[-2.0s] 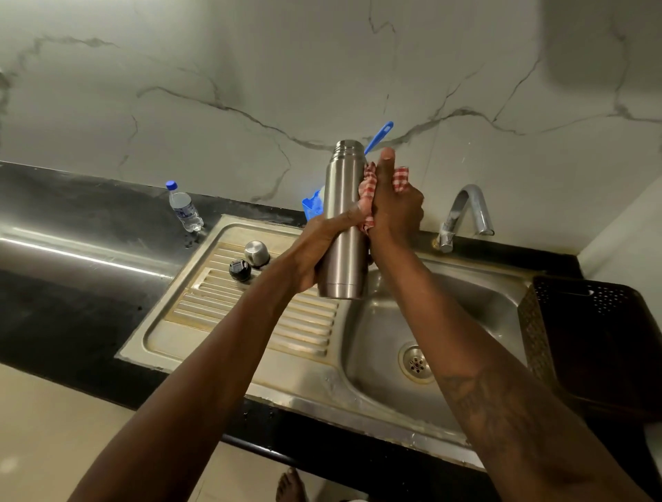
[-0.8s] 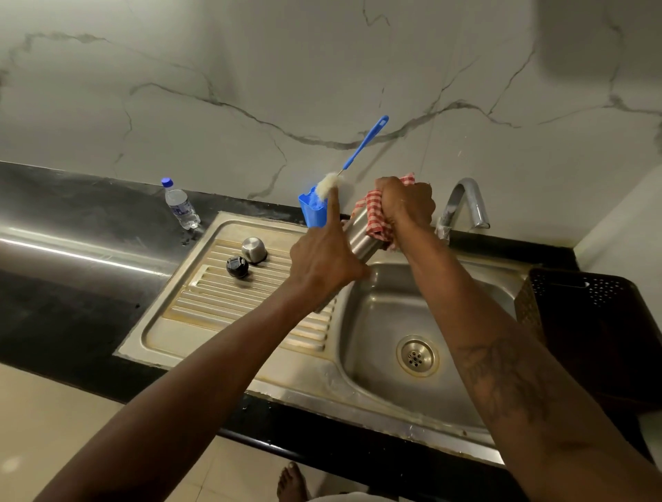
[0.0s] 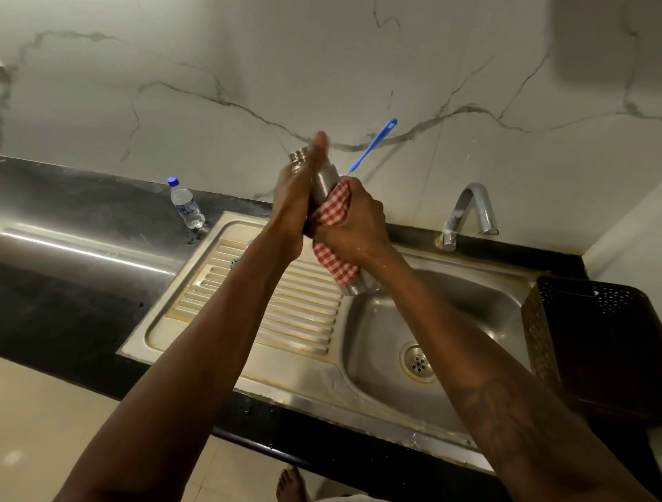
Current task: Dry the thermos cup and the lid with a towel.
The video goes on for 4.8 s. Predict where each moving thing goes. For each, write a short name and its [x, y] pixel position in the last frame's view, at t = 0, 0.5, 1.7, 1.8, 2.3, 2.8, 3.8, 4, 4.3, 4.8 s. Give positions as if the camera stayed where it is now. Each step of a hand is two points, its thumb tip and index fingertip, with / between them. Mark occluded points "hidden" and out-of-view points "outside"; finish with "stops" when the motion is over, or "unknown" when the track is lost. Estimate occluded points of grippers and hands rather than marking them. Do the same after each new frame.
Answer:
stainless steel thermos bottle: [327, 212] [325, 222] [312, 220] [311, 223] [319, 233] [329, 275] [296, 274] [264, 273] [216, 265] [170, 267]
red checkered towel: [332, 230] [335, 225] [361, 220] [366, 219] [373, 204] [343, 236] [313, 227] [281, 228] [273, 221] [256, 258]
left hand: [327, 142]/[335, 168] [328, 184]/[316, 174] [283, 196]/[288, 201] [279, 200]/[287, 205] [302, 188]/[310, 186] [345, 229]/[321, 188] [313, 292]/[299, 275] [277, 293]/[267, 271] [223, 292]/[213, 261] [190, 284]/[173, 270]
right hand: [299, 218]/[332, 187] [309, 236]/[318, 216] [376, 170]/[355, 195] [383, 170]/[365, 191] [398, 155]/[355, 188] [308, 211]/[324, 215] [295, 188]/[313, 199] [271, 188]/[282, 204] [275, 193]/[283, 211] [257, 224]/[271, 244]

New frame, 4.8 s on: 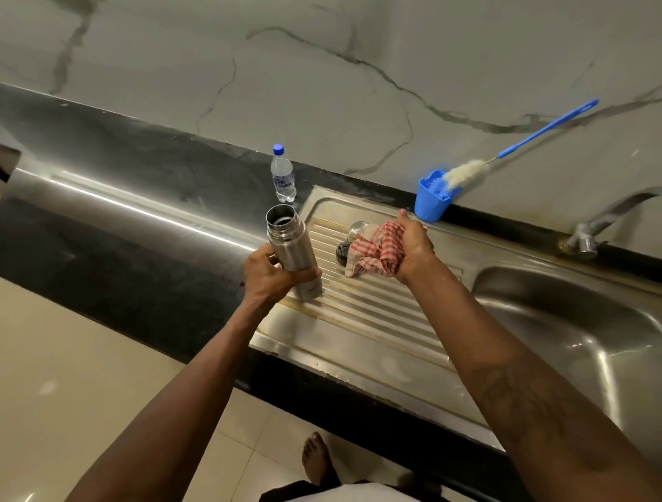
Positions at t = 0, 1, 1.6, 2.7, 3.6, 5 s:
red checkered towel: [376, 248] [400, 264] [453, 280] [526, 286] [567, 262] [605, 279]
black thermos stopper: [343, 253] [343, 253] [343, 253] hidden [542, 224] [618, 262]
left hand: [320, 274]/[293, 255] [325, 299]/[292, 289] [383, 267]/[348, 245] [508, 243]/[519, 247] [570, 236]/[551, 235] [616, 285]/[625, 234]
right hand: [388, 211]/[389, 232] [409, 233]/[401, 247] [465, 248]/[439, 263] [536, 206]/[520, 236] [603, 181]/[550, 206] [645, 224]/[614, 245]

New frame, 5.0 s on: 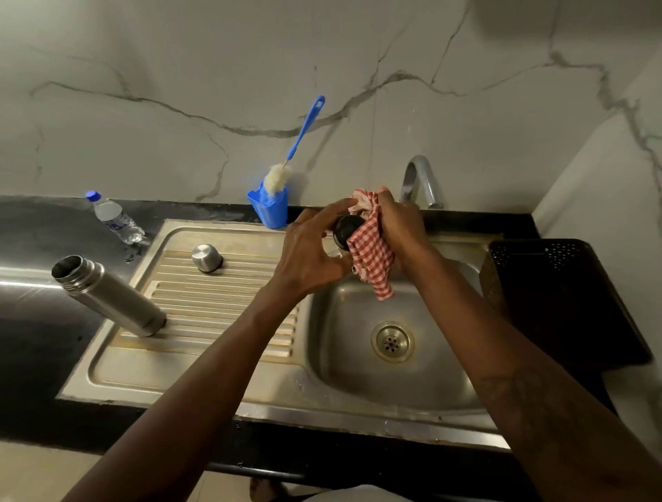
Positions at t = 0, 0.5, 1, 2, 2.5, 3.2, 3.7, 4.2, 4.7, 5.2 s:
red checkered towel: [370, 246] [370, 250] [371, 254] [348, 240] [360, 262] [363, 260] [360, 268] [363, 270] [364, 272] [405, 247]
black thermos stopper: [348, 231] [351, 240] [355, 250] [329, 238] hidden hidden hidden hidden [340, 250] [357, 219]

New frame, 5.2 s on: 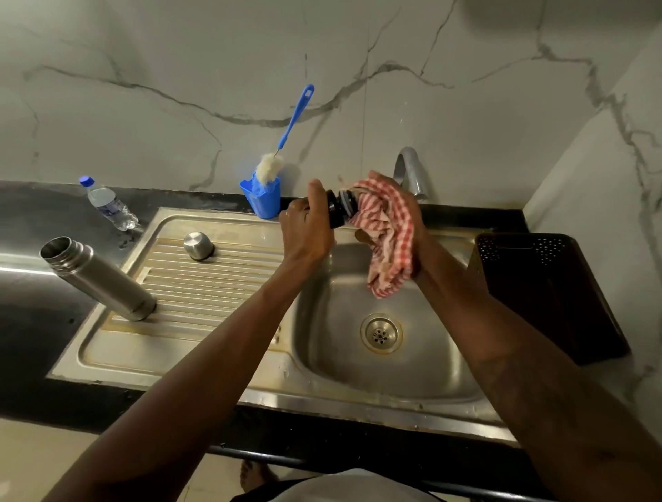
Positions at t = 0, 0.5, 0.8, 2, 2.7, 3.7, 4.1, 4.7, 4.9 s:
red checkered towel: [385, 234] [368, 219] [368, 203] [352, 212] [361, 232] [344, 226] [348, 246] [336, 226] [335, 256]
black thermos stopper: [340, 207] [340, 206] [338, 202] [327, 198] [316, 200] [328, 227] [321, 206] [331, 224] [314, 238]
left hand: [314, 182]/[329, 222] [338, 203]/[332, 192] [343, 201]/[329, 192] [326, 195]/[338, 198] [320, 199]/[316, 202] [332, 208]/[344, 209] [330, 216]/[317, 197] [327, 208]/[340, 222] [312, 220]/[317, 233]
right hand: [370, 215]/[328, 237] [382, 192]/[353, 190] [387, 177]/[368, 171] [379, 171]/[349, 166] [382, 182]/[362, 195] [346, 188]/[347, 176] [362, 192]/[353, 208] [343, 191]/[331, 202] [322, 193]/[316, 226]

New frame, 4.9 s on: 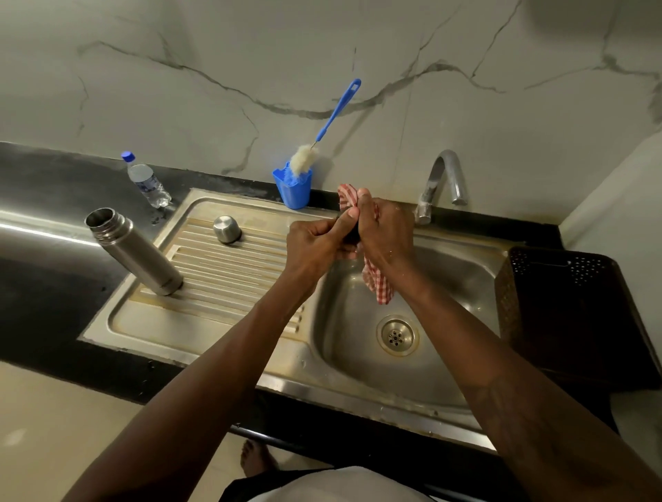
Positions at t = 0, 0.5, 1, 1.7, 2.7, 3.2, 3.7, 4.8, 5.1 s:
red checkered towel: [367, 254] [297, 296] [254, 292] [255, 279] [311, 239] [315, 219] [366, 253] [372, 215] [383, 214]
black thermos stopper: [352, 234] [250, 252] [201, 256] [194, 273] [197, 276] stops
steel thermos cup lid: [227, 230] [227, 230] [227, 230] [227, 230] [242, 219] [288, 217] [366, 214] hidden hidden
left hand: [350, 215]/[351, 229] [262, 249]/[253, 237] [208, 266]/[195, 245] [207, 282]/[200, 278] [253, 227]/[237, 212] [322, 228]/[317, 218] [353, 215]/[358, 193] [352, 188]/[356, 211] [371, 201]/[392, 219]
right hand: [362, 189]/[351, 221] [263, 223]/[273, 257] [228, 231]/[255, 253] [243, 253]/[251, 260] [320, 225]/[313, 220] [325, 191]/[315, 193] [376, 203]/[356, 211] [386, 184]/[378, 191] [382, 197]/[386, 189]

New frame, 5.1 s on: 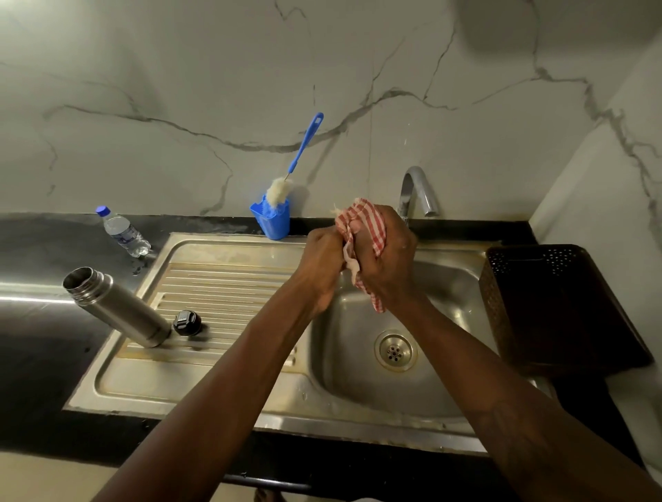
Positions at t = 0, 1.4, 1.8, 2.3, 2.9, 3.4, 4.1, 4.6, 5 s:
red checkered towel: [361, 236] [356, 259] [382, 248] [359, 283] [359, 241] [351, 298] [355, 266] [356, 282] [360, 274]
steel thermos cup lid: hidden [345, 204] [331, 218] [353, 236] [330, 249] [324, 255] [330, 228] [332, 244] [336, 225]
left hand: [348, 225]/[370, 240] [348, 202]/[363, 212] [329, 209]/[335, 209] [375, 249]/[337, 204] [323, 234]/[333, 225] [330, 219]/[332, 237] [317, 181]/[332, 234] [334, 229]/[352, 229] [323, 184]/[349, 229]
right hand: [357, 221]/[360, 212] [373, 201]/[351, 220] [424, 209]/[393, 204] [376, 201]/[337, 217] [349, 200]/[371, 199] [338, 270]/[330, 255] [339, 230]/[331, 236] [351, 243]/[339, 250] [346, 232]/[337, 235]

